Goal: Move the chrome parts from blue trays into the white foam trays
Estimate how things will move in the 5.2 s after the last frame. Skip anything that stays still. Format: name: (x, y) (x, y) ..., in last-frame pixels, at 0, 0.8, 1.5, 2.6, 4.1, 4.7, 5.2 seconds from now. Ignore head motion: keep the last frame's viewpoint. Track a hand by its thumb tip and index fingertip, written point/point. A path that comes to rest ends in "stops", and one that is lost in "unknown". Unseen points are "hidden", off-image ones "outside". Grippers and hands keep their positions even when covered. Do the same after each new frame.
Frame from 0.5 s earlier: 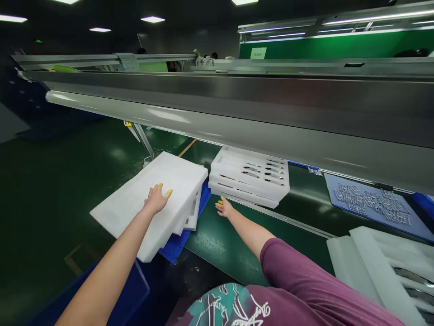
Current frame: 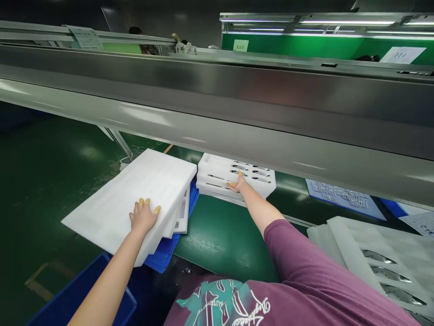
stack of white foam trays: (136, 201) (152, 198) stops
white slotted foam tray: (237, 172) (251, 215) (254, 235) stops
chrome part: hidden hidden hidden hidden hidden (227, 297) (231, 250)
left hand: (156, 206)/(148, 200) (201, 240)/(194, 231) outside unknown
right hand: (238, 174)/(232, 181) (257, 254)/(249, 256) (259, 283)/(255, 295) unknown

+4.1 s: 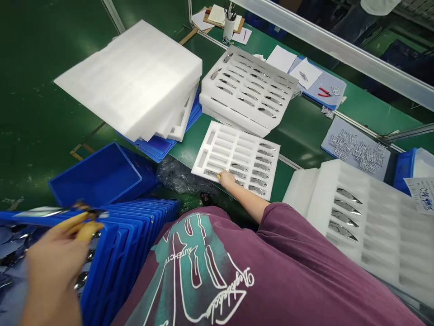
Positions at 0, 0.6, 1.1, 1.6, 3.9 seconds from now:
chrome part: hidden (198, 183) (214, 164) (218, 169) (215, 168)
right hand: (219, 177)/(219, 179) (203, 186)/(206, 186) (223, 167)/(222, 170) (226, 172)/(226, 174) (225, 164)/(225, 165)

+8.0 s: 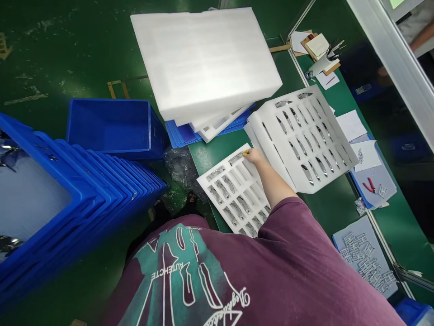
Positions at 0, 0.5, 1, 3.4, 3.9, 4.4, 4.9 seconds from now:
chrome part: hidden hidden outside (230, 172) (235, 176) (233, 176) hidden
chrome part: hidden hidden hidden (15, 215) (156, 188) (162, 191) (137, 210)
right hand: (244, 157)/(243, 157) (244, 157)/(244, 156) (244, 160)/(243, 157) (228, 181)/(228, 180) (239, 184)/(238, 185) (235, 181)/(235, 182) (134, 211)/(151, 212)

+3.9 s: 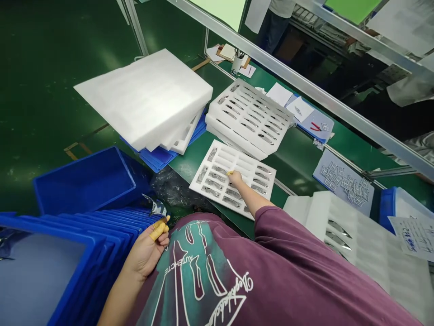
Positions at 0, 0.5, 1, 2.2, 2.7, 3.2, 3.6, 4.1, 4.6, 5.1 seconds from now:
chrome part: (156, 206) (163, 208) (145, 233) (186, 190) (239, 177) (239, 179) stops
chrome part: hidden hidden hidden hidden (160, 215) (198, 202) (209, 198) (243, 171) (241, 173) (242, 175)
left hand: (167, 227)/(165, 223) (160, 222)/(161, 217) (127, 257)/(135, 257) unknown
right hand: (227, 175)/(226, 176) (221, 174)/(222, 175) (145, 223)/(160, 223) (196, 192)/(197, 193) (248, 183)/(246, 183) (246, 183)/(246, 184) (214, 199)/(215, 200) (249, 175)/(247, 176) (248, 178)/(248, 179) (246, 182)/(246, 179)

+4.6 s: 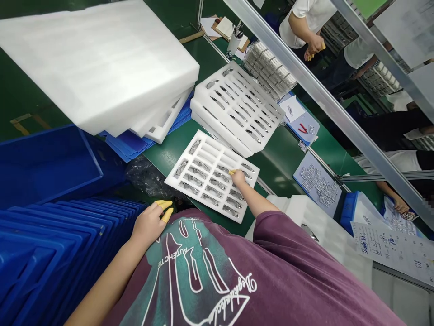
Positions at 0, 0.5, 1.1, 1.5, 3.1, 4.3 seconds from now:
chrome part: hidden hidden outside outside (191, 163) (203, 166)
chrome part: hidden hidden hidden hidden (43, 317) (153, 221)
left hand: (169, 209)/(172, 208) (169, 211)/(172, 208) (27, 309)/(37, 287) outside (29, 299)/(39, 289) (136, 225)/(137, 225)

